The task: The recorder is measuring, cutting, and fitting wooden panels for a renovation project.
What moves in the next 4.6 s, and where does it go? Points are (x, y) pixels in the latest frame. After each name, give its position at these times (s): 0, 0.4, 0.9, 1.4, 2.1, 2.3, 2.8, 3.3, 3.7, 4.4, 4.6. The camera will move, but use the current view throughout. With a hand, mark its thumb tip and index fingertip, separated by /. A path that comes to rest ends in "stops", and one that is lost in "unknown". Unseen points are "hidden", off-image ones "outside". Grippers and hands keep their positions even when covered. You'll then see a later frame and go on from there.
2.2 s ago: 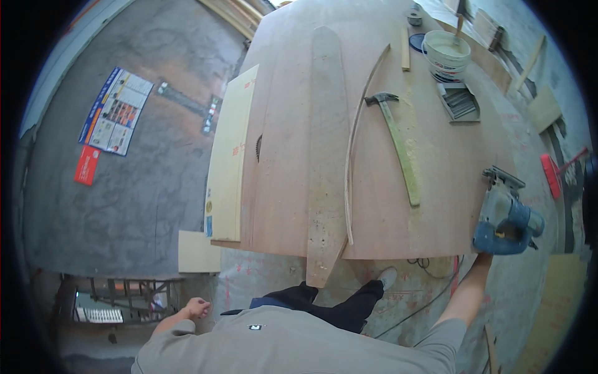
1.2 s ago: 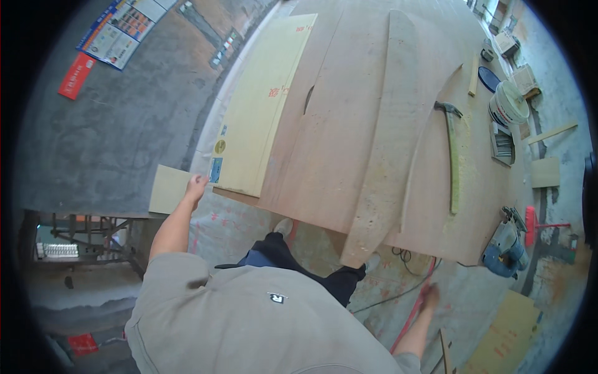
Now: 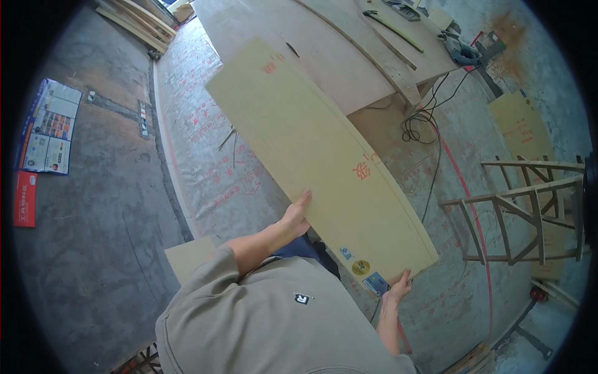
long pale yellow wooden panel with stickers: (325, 170) (339, 184) (346, 181) (336, 180) (335, 175) (333, 175) (333, 172) (332, 172) (331, 169) (330, 167) (329, 165)
left hand: (309, 189)/(317, 190) (316, 194)/(321, 196) (329, 191)/(331, 196) (319, 192)/(318, 195) (297, 152)/(263, 138) (297, 151)/(263, 138) (294, 148)/(262, 135) (293, 147)/(261, 134) (292, 145)/(261, 132) (289, 143)/(261, 131) (287, 141)/(259, 130)
right hand: (409, 269)/(404, 268) (404, 289)/(397, 290) (408, 294)/(400, 297) (407, 290)/(400, 291) (403, 293)/(398, 293) (403, 293)/(398, 295) (404, 289)/(398, 291) (404, 287)/(398, 290) (404, 286)/(398, 289) (395, 283)/(396, 285) (393, 281)/(395, 283)

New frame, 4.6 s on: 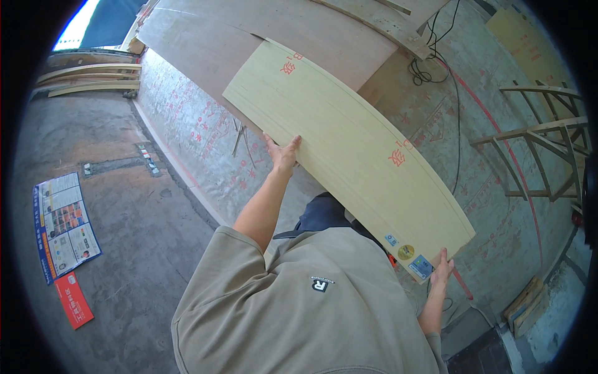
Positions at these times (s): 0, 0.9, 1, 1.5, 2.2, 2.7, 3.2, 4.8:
long pale yellow wooden panel with stickers: (351, 152) (344, 146) (344, 145) (338, 138) (327, 130) (339, 139) (339, 138) (312, 118)
left hand: (299, 138)/(265, 135) (291, 128)/(257, 127) (290, 127)/(256, 125) (282, 119)/(249, 119) (271, 110)/(240, 111) (306, 137)/(266, 135) (306, 136)/(267, 134) (276, 114)/(243, 114)
right hand: (444, 249)/(446, 248) (442, 238)/(442, 242) (441, 237)/(441, 240) (435, 231)/(436, 232) (428, 219)/(430, 219) (433, 230)/(439, 228) (434, 229)/(439, 227) (411, 206)/(417, 207)

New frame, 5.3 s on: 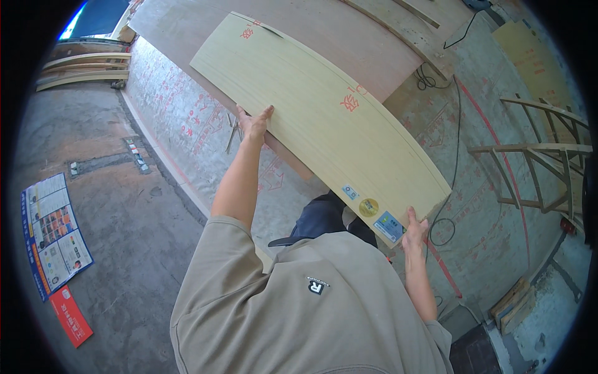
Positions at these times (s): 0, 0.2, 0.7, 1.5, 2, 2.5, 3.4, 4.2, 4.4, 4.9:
long pale yellow wooden panel with stickers: (314, 115) (311, 112) (303, 104) (287, 89) (284, 85) (287, 90) (286, 88) (287, 85) (286, 81) (285, 77)
left hand: (273, 108)/(237, 107) (268, 105)/(235, 104) (261, 97)/(230, 98) (246, 85)/(218, 88) (252, 89)/(219, 92) (306, 134)/(266, 134) (302, 128)/(263, 130) (296, 121)/(258, 124) (294, 118)/(255, 120) (289, 109)/(251, 113)
right hand: (410, 207)/(415, 209) (407, 204)/(413, 206) (400, 195)/(405, 198) (382, 175)/(390, 178) (397, 171)/(398, 182) (391, 165)/(393, 177) (389, 160)/(390, 171) (386, 154)/(387, 163) (384, 150)/(386, 159) (379, 143)/(381, 152)

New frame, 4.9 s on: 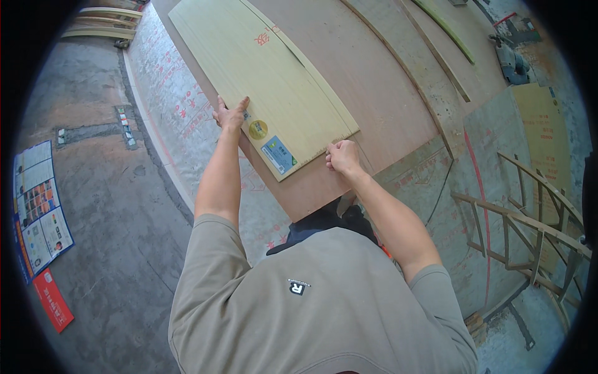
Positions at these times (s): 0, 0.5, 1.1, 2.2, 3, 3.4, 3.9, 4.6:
long pale yellow wooden panel with stickers: (249, 65) (254, 57) (245, 50) (238, 37) (221, 32) (213, 30) (204, 32) (251, 93)
left hand: (249, 99)/(217, 97) (314, 149)/(299, 116) (305, 138)/(291, 104) (288, 109)/(275, 78) unknown
right hand: (327, 144)/(328, 154) (380, 200)/(380, 208) (412, 251)/(412, 254) (413, 234)/(412, 238) (411, 232)/(411, 236) (413, 238)/(412, 242) (428, 229)/(428, 232) (486, 94)/(481, 89)

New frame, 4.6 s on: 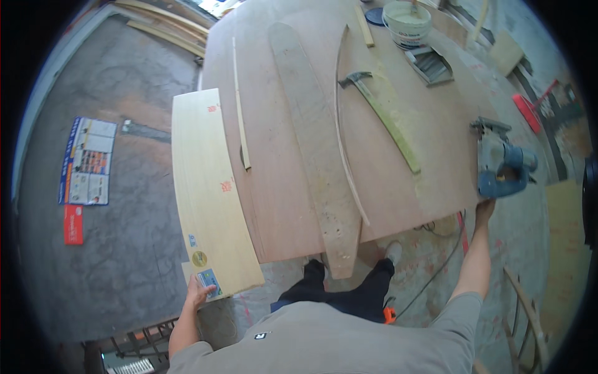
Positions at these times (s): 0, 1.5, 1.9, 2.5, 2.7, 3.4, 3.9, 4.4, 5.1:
long pale yellow wooden panel with stickers: (207, 187) (225, 216) (265, 274) (317, 346) (348, 350) (412, 308) hidden hidden hidden
left hand: (216, 286)/(203, 275) (214, 230)/(217, 228) (271, 308)/(279, 305) (300, 307)/(300, 287) (319, 330)/(313, 316) (360, 326)/(341, 312) unknown
right hand: (492, 192)/(490, 183) (343, 312)/(342, 307) (328, 346)/(332, 338) outside outside unknown

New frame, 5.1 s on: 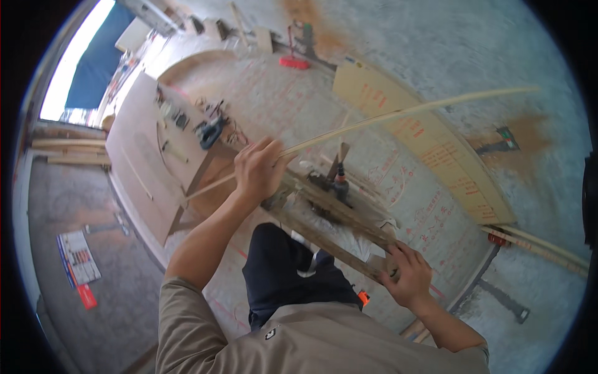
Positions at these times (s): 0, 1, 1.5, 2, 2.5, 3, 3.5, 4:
long pale yellow wooden panel with stickers: (322, 140) (284, 168) (244, 144) (171, 162) (85, 161) hidden hidden hidden
left hand: (291, 156)/(277, 156) (314, 171)/(313, 170) (262, 136)/(253, 136) (199, 62)/(190, 76) (88, 105)/(78, 129) unknown
right hand: (387, 274)/(394, 247) (434, 246)/(445, 215) (456, 172)/(456, 180) (389, 88)/(386, 90) (323, 21)/(297, 30) unknown

